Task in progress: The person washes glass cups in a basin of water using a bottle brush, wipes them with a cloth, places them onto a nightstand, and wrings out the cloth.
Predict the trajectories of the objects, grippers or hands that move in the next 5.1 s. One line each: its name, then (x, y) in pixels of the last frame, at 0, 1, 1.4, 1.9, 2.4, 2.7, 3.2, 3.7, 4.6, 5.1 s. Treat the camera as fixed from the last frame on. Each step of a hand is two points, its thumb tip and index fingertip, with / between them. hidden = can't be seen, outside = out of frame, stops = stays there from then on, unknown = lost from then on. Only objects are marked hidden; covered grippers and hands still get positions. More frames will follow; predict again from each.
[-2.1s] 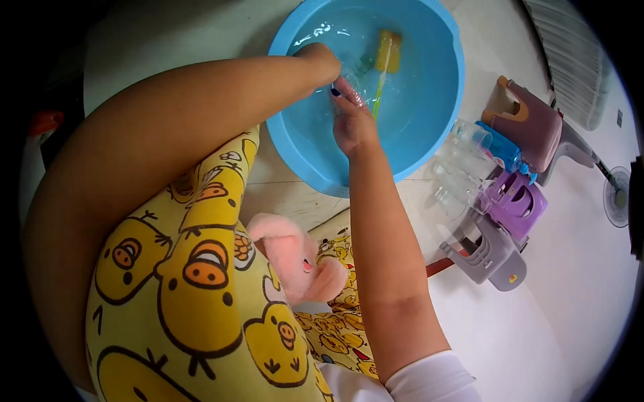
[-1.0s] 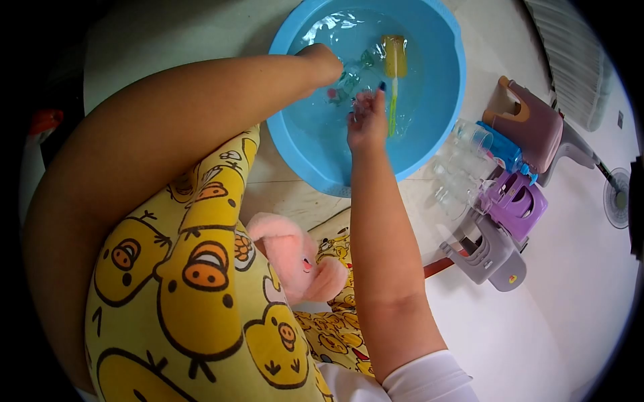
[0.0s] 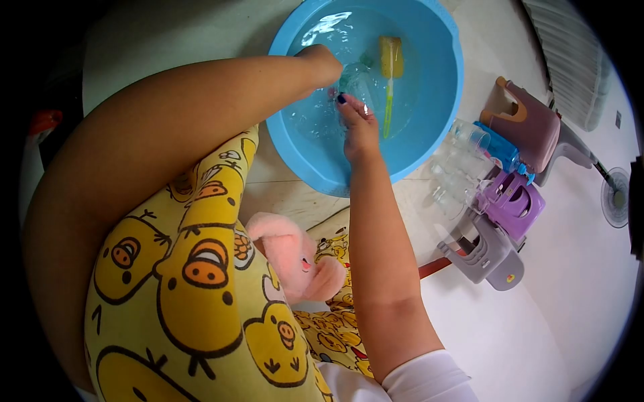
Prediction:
clear glass cup: (352, 92) (354, 92) (346, 99) (339, 97) (340, 97) (343, 95) (346, 90) (336, 101) (349, 88) (347, 95)
left hand: (330, 71)/(331, 66) (334, 73)/(333, 69) (335, 73)/(332, 68) (332, 73)/(336, 76) (333, 76)/(335, 79) (331, 77)/(332, 82) (335, 75)/(333, 78) stops
right hand: (342, 101)/(343, 98) (396, 107)/(381, 109) (345, 105)/(340, 87) (334, 102)/(332, 91) (339, 99)/(335, 94) (364, 92)/(357, 91) (372, 99)/(367, 97) (312, 129)/(318, 98) (381, 95)/(357, 94) (378, 107)/(358, 101)

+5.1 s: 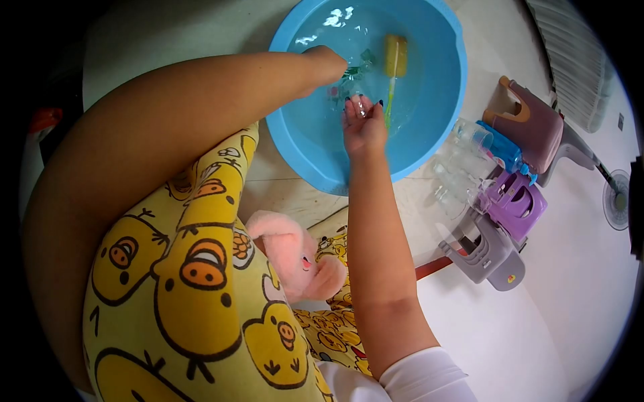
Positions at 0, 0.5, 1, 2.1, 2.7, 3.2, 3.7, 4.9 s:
clear glass cup: (350, 91) (357, 86) (371, 84) (353, 89) (357, 78) (361, 77) (371, 77) (351, 93)
left hand: (340, 71)/(338, 74) (343, 72)/(339, 77) (361, 49)/(347, 68) (356, 54)/(340, 64) (356, 57)/(341, 63) (353, 47)/(340, 62) (354, 47)/(341, 65) (344, 78)/(338, 79)
right hand: (381, 104)/(361, 98) (383, 109)/(370, 99) (382, 87)/(373, 75) (386, 95)/(375, 105) (381, 107)/(382, 124) (423, 97)/(405, 106) (397, 95)/(389, 95) (350, 97)/(350, 93)

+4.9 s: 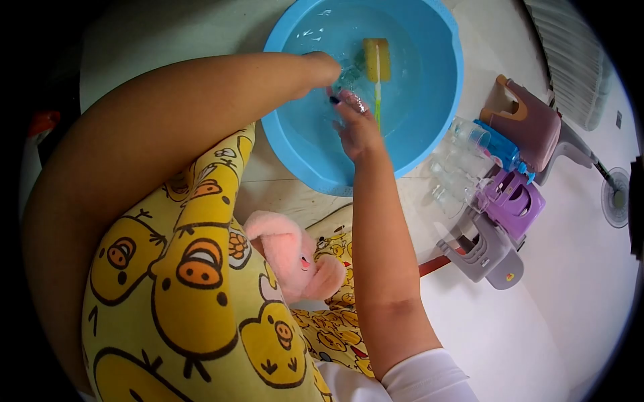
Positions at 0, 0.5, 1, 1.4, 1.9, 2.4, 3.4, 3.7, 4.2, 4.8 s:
clear glass cup: (347, 92) (351, 91) (369, 84) (353, 90) (349, 99) (368, 94) (343, 102) (357, 95) (363, 84) (372, 78)
left hand: (340, 78)/(335, 78) (341, 76)/(335, 78) (337, 70)/(332, 73) (337, 68)/(332, 71) (340, 70)/(335, 75) (342, 70)/(336, 73) (346, 72)/(339, 74) (358, 65)/(341, 71) (358, 59)/(354, 78) (345, 55)/(337, 69)
right hand: (347, 97)/(346, 93) (350, 94)/(348, 93) (376, 93)/(374, 93) (372, 95)/(364, 97) (359, 97)/(352, 97) (363, 100)/(366, 101) (371, 100)/(361, 112) (375, 94)/(362, 95) (372, 78)/(358, 71) (340, 87)/(378, 64)

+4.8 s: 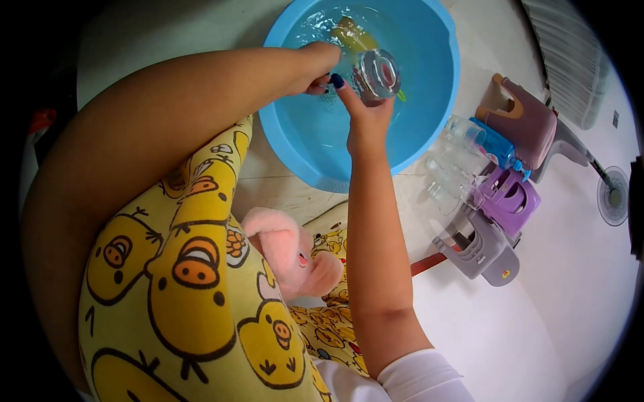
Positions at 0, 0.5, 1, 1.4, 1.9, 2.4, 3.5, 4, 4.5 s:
clear glass cup: (369, 75) (430, 98) (397, 77) (376, 88) (367, 82) (421, 104) (384, 105) (382, 108) (374, 113)
left hand: (343, 52)/(334, 66) (347, 54)/(343, 73) (361, 44)/(349, 67) (366, 49)/(364, 70) (370, 60)/(364, 79) (361, 67)/(357, 74) (357, 151)/(380, 72) (360, 154)/(376, 68) (357, 134)/(376, 75)
right hand: (338, 85)/(376, 62) (472, 118)/(428, 83) (360, 86)/(405, 63) (368, 80)/(388, 69) (353, 78)/(379, 69) (413, 93)/(434, 88) (414, 138)/(430, 110) unknown

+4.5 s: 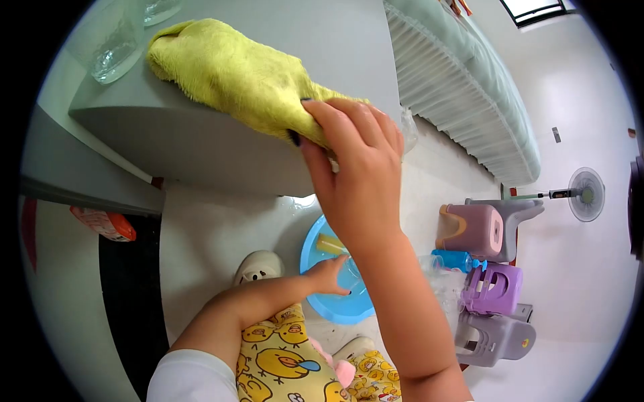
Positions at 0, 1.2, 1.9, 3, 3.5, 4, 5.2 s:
clear glass cup: (351, 274) (432, 271) (453, 301) (468, 325) (471, 320) (478, 315) (467, 314)
yellow cloth: (252, 85) (456, 341) (439, 328) (441, 315) (424, 319) (432, 310) (422, 307)
left hand: (346, 287)/(348, 255) (427, 293)/(436, 244) (458, 317)/(445, 283) (447, 347)/(464, 302) (469, 341)/(473, 305) (470, 337)/(483, 300) (468, 302)/(468, 308)
right hand: (312, 143)/(316, 108) (493, 358)/(487, 349) (483, 347)/(476, 342) (474, 343)/(488, 325) (483, 335)/(477, 314) (485, 328)/(477, 317) (478, 317)/(474, 306)

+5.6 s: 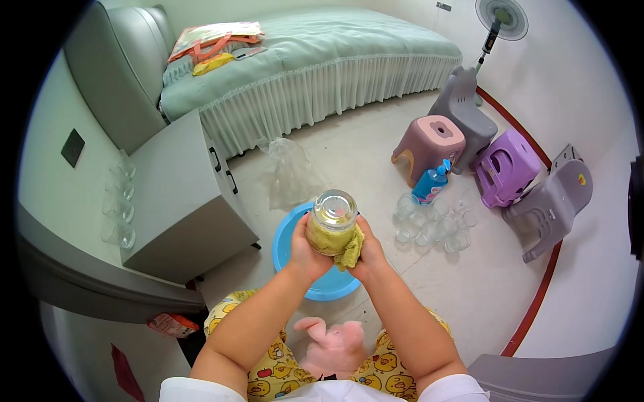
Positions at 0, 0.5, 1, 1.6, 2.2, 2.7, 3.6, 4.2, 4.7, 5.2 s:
clear glass cup: (332, 221) (334, 223) (341, 222) (369, 203) (344, 221) (349, 219) (364, 230) (362, 224) (357, 235) (351, 240)
yellow cloth: (339, 242) (339, 243) (334, 235) (331, 235) (328, 237) (338, 231) (335, 234) (330, 217) (337, 231) (335, 233)
left hand: (310, 217)/(335, 208) (309, 217)/(338, 209) (310, 214)/(338, 209) (297, 210)/(323, 207) (307, 217)/(327, 218) (319, 232)/(340, 225) (373, 273)/(371, 247) (351, 252)/(351, 238) (351, 242)/(327, 205) (339, 240)/(337, 222)
right hand: (359, 216)/(339, 216) (358, 216)/(357, 222) (332, 248)/(349, 206) (374, 206)/(368, 204) (333, 234)/(359, 210) (342, 227)/(352, 211) (375, 218)/(352, 222) (373, 214)/(349, 218) (361, 226)/(339, 228) (357, 231)/(336, 234)

